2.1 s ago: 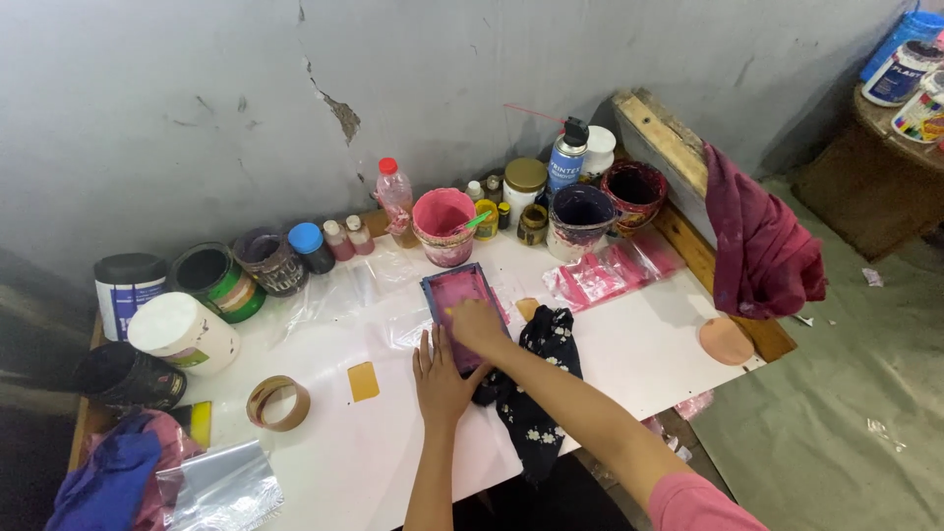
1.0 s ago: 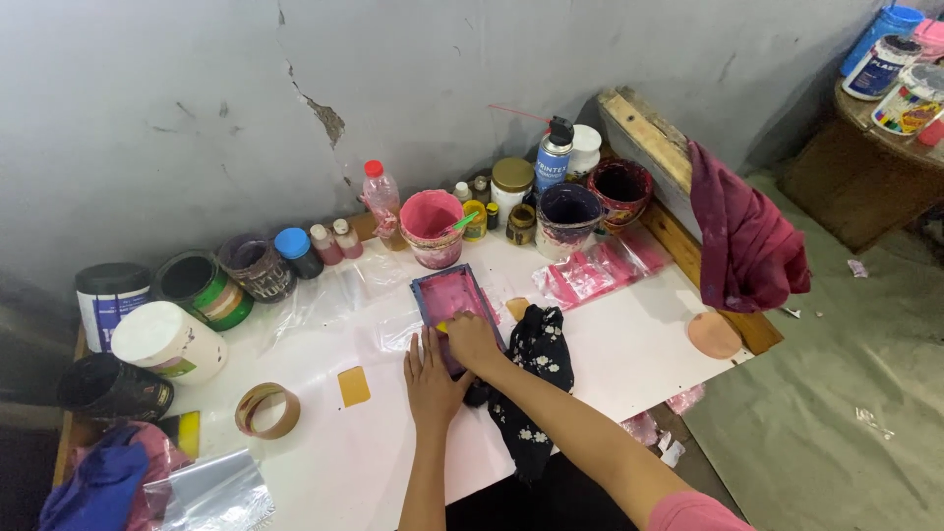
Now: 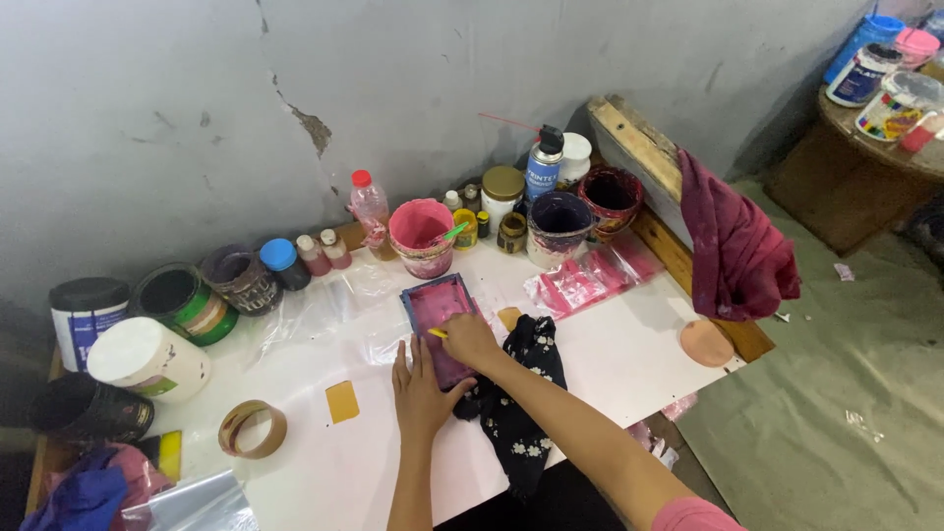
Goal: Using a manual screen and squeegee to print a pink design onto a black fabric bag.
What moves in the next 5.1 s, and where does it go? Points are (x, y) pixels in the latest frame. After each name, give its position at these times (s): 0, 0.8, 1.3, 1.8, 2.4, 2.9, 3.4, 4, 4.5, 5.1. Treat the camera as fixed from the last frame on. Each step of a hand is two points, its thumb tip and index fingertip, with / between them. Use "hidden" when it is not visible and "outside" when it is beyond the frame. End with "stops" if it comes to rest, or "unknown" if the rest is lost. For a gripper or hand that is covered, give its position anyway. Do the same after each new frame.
small yellow squeegee: (438, 333) (440, 323) (447, 345) (445, 348) (446, 350) (445, 347) (445, 349) (448, 351) (451, 327) (437, 310)
right hand: (445, 338)/(442, 335) (451, 321)/(448, 317) (458, 341)/(456, 341) (459, 343)/(455, 343) (457, 347)/(456, 350) (457, 344)/(455, 345) (457, 343)/(456, 347) (459, 350)/(458, 356) (458, 338)/(456, 334) (443, 308)/(438, 309)

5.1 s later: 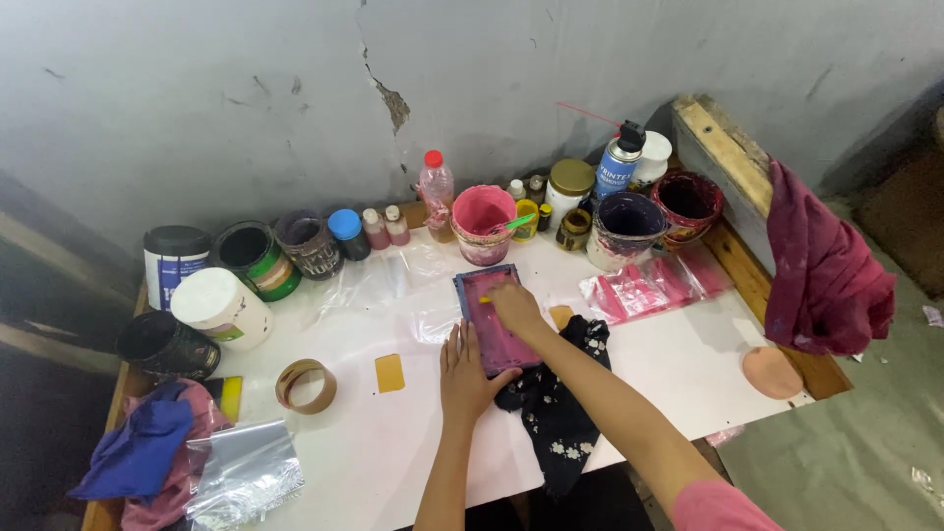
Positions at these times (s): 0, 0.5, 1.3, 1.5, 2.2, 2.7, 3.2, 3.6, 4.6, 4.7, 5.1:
small yellow squeegee: (485, 299) (497, 354) (504, 329) (509, 346) (491, 284) (482, 289) (495, 346) (490, 282) (493, 285) (492, 291) (508, 337)
right hand: (491, 298)/(486, 298) (504, 356)/(501, 359) (515, 330)/(505, 328) (517, 351)/(512, 347) (486, 296)/(500, 293) (489, 288)/(489, 289) (501, 344)/(497, 349) (493, 285)/(490, 284) (498, 285)/(491, 288) (498, 290)/(486, 289) (514, 336)/(506, 335)

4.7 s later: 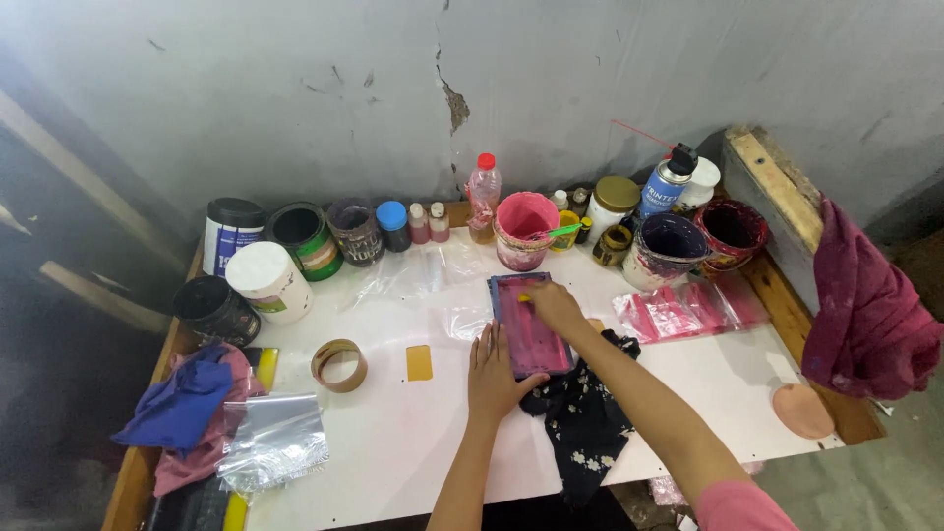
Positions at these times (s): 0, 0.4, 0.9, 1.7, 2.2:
small yellow squeegee: (524, 298) (534, 345) (515, 289) (527, 357) (526, 299)
right hand: (529, 298)/(517, 296) (541, 345)/(533, 343) (522, 293)/(516, 293) (532, 360)/(528, 362) (523, 300)/(523, 302)

